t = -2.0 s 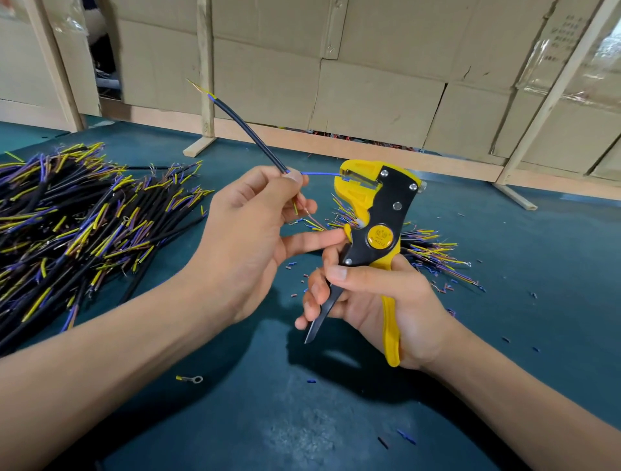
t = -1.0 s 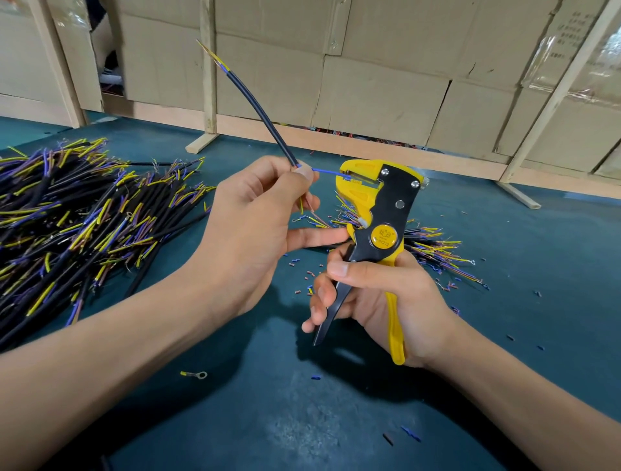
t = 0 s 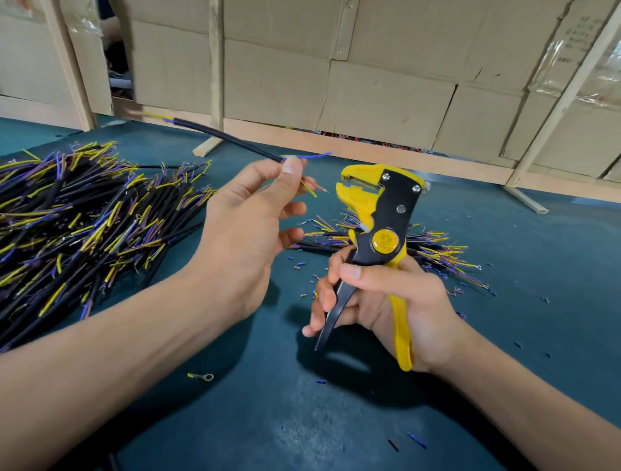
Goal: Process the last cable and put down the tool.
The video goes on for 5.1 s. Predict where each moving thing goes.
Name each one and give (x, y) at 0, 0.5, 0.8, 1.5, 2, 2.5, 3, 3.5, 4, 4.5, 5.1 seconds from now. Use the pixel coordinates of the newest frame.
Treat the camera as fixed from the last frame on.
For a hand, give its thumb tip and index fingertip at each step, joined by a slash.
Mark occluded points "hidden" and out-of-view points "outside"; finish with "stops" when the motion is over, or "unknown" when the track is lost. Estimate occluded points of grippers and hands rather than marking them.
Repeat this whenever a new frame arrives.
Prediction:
yellow and black wire stripper: (383, 243) (384, 243) (382, 243) (384, 244) (386, 243) (385, 235) (399, 234) (395, 233) (425, 216) (451, 204) (429, 210)
short black three-wire cable: (243, 144) (244, 151) (247, 161) (250, 165) (249, 165) (230, 153) hidden hidden hidden hidden hidden
short black three-wire cable: hidden hidden hidden hidden hidden hidden hidden hidden (328, 208) (347, 239) (329, 155)
left hand: (298, 162)/(305, 174) (306, 159)/(318, 170) (309, 168)/(315, 178) (314, 173)/(321, 181) (313, 174)/(321, 180) (288, 164)/(295, 180) (337, 229)/(336, 212) (179, 224)/(169, 213) (306, 208)/(321, 204) (339, 247)/(355, 250) (331, 212)/(351, 206)
right hand: (337, 276)/(330, 280) (334, 276)/(330, 281) (335, 275)/(327, 282) (333, 277)/(332, 287) (332, 285)/(341, 289) (340, 260)/(328, 273) (353, 259)/(338, 262) (348, 256)/(338, 264) (367, 231)/(359, 234) (385, 218)/(389, 218) (370, 226)/(370, 232)

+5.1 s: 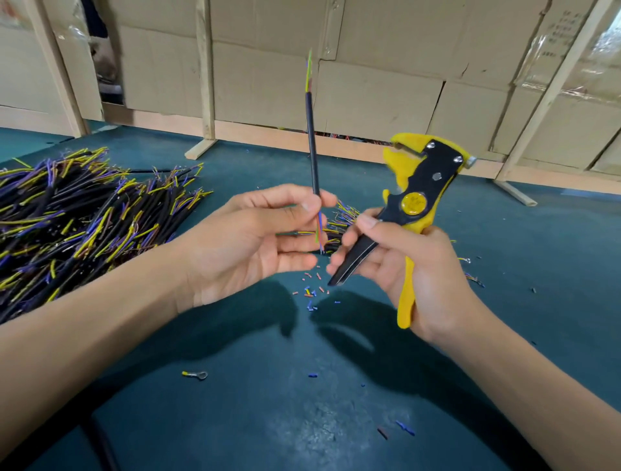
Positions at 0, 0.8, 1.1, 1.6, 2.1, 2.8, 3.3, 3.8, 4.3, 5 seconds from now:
yellow and black wire stripper: (412, 206) (405, 211) (427, 203) (389, 220) (374, 236) (375, 241) (377, 244) (379, 244) (371, 240) (384, 230)
short black three-wire cable: (313, 155) (312, 178) (321, 186) (280, 152) (270, 133) (267, 145) (270, 148) (270, 148) (258, 151) (260, 129)
left hand: (317, 210)/(337, 205) (322, 211)/(330, 217) (326, 228)/(334, 230) (298, 177)/(299, 187) (297, 160)/(303, 175) (301, 167)/(305, 174) (301, 170)/(306, 182) (304, 172)/(307, 177) (294, 178)/(297, 193) (302, 177)/(308, 172)
right hand: (357, 224)/(356, 229) (343, 245)/(347, 236) (360, 227)/(368, 221) (336, 249)/(334, 256) (328, 271)/(318, 272) (325, 279)/(328, 285) (322, 277)/(330, 287) (322, 277)/(334, 291) (324, 271)/(327, 281) (328, 239)/(324, 257)

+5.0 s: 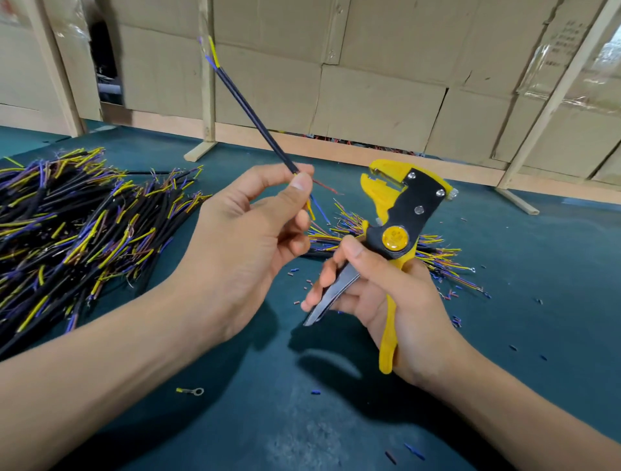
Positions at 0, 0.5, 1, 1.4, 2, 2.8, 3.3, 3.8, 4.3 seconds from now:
yellow and black wire stripper: (393, 240) (404, 234) (380, 254) (377, 256) (375, 260) (379, 259) (383, 261) (379, 246) (443, 222)
short black three-wire cable: (264, 131) (289, 146) (245, 147) (245, 143) (240, 137) (224, 128) (223, 128) (234, 151) hidden
left hand: (307, 182)/(314, 177) (323, 204)/(336, 198) (297, 170)/(299, 163) (302, 168)/(308, 164) (302, 175)/(313, 170) (301, 179)/(313, 173) (304, 178)/(316, 171) (274, 179)/(281, 184) (307, 218)/(303, 185)
right hand: (334, 248)/(329, 266) (350, 243)/(345, 252) (319, 283)/(315, 288) (319, 284)/(310, 286) (315, 285)/(322, 302) (318, 282)/(324, 306) (317, 285)/(328, 304) (326, 268)/(321, 279) (388, 233)/(390, 240)

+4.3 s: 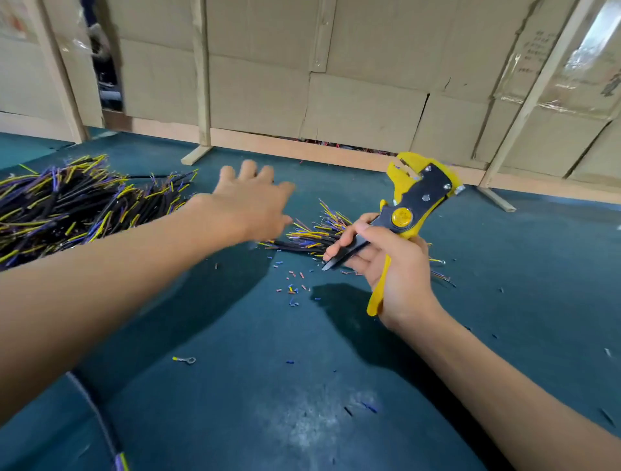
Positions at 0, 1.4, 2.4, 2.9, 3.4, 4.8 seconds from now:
yellow and black wire stripper: (401, 218) (366, 223) (415, 195) (407, 198) (384, 212) (383, 215)
short black three-wire cable: hidden (258, 221) (295, 260) (271, 241) (281, 224) (273, 235)
left hand: (290, 216)/(288, 187) (259, 194)/(266, 208) (308, 236)/(316, 248) (318, 223)/(320, 217) (295, 218)/(304, 211) (305, 219)/(313, 226)
right hand: (356, 228)/(357, 234) (320, 242)/(320, 245) (350, 213)/(353, 203) (341, 217)/(347, 204) (322, 231)/(332, 217) (326, 231)/(336, 219)

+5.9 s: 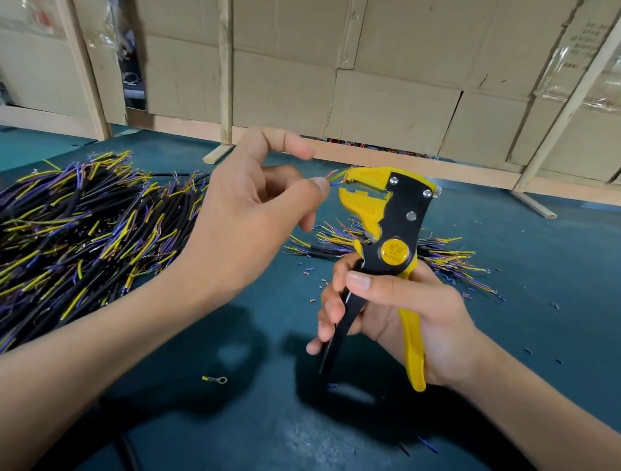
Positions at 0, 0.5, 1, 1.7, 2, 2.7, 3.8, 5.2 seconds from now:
yellow and black wire stripper: (392, 253) (387, 259) (384, 265) (393, 261) (396, 259) (398, 260) (389, 266) (381, 279)
short black three-wire cable: (272, 209) (276, 211) (277, 208) (288, 218) (301, 218) (301, 220) (297, 220) (285, 219)
left hand: (321, 179)/(311, 155) (323, 182)/(300, 149) (319, 185)/(292, 146) (322, 184)/(304, 160) (318, 182)/(306, 167) (323, 183)/(308, 167) (323, 189)/(304, 173) (313, 201)/(291, 177)
right hand: (342, 283)/(330, 288) (338, 291)/(330, 306) (333, 293)/(327, 303) (336, 286)/(338, 302) (337, 284)/(336, 298) (335, 292)/(346, 308) (331, 293)/(325, 304) (326, 298)/(322, 305)

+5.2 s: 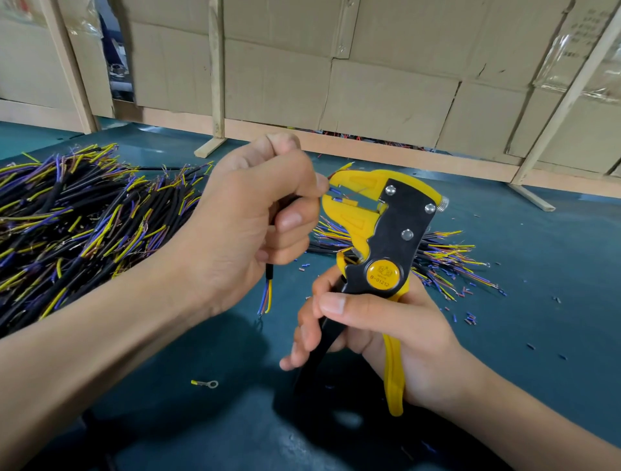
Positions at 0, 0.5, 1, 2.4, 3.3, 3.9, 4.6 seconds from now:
yellow and black wire stripper: (381, 275) (387, 274) (388, 272) (382, 243) (436, 216) (445, 211) (429, 220)
short black three-wire cable: (278, 212) (281, 215) (284, 217) (238, 220) (265, 213) (292, 234) (289, 229)
right hand: (323, 296)/(318, 304) (329, 304)/(327, 312) (328, 303)/(332, 313) (346, 285)/(362, 319) (369, 227)/(358, 235) (376, 228)/(373, 227) (364, 234)/(360, 242)

